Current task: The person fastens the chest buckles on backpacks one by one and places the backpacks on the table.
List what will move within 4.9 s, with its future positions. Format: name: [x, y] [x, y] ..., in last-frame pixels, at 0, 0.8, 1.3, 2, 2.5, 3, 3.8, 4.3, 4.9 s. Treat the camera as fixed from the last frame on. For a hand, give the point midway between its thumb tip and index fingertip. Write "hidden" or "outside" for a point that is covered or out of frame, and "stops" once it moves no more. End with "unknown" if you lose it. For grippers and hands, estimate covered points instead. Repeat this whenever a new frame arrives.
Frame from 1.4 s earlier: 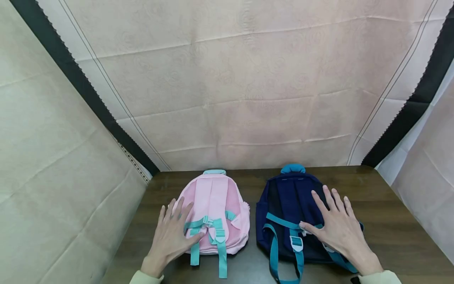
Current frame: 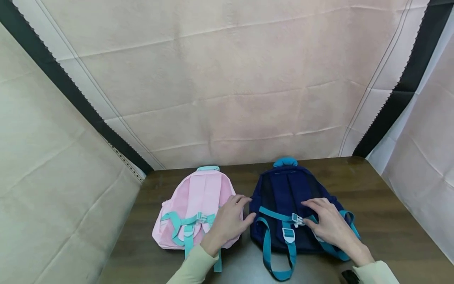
left hand: [251, 207] [293, 216] [295, 218] [290, 215] [290, 214] [290, 214] [290, 214] stops
right hand: [300, 213] [299, 221] [298, 223] [300, 218] [302, 214] stops

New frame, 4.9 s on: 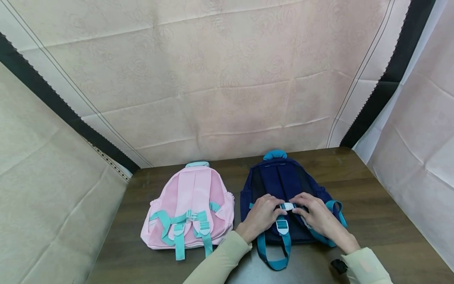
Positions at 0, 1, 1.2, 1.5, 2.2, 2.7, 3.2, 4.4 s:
left hand: [284, 207] [265, 210] [251, 210] [223, 211] [188, 214] [184, 213] [182, 211] [186, 210]
right hand: [290, 207] [274, 205] [261, 206] [239, 210] [199, 218] [190, 218] [194, 209] [192, 208]

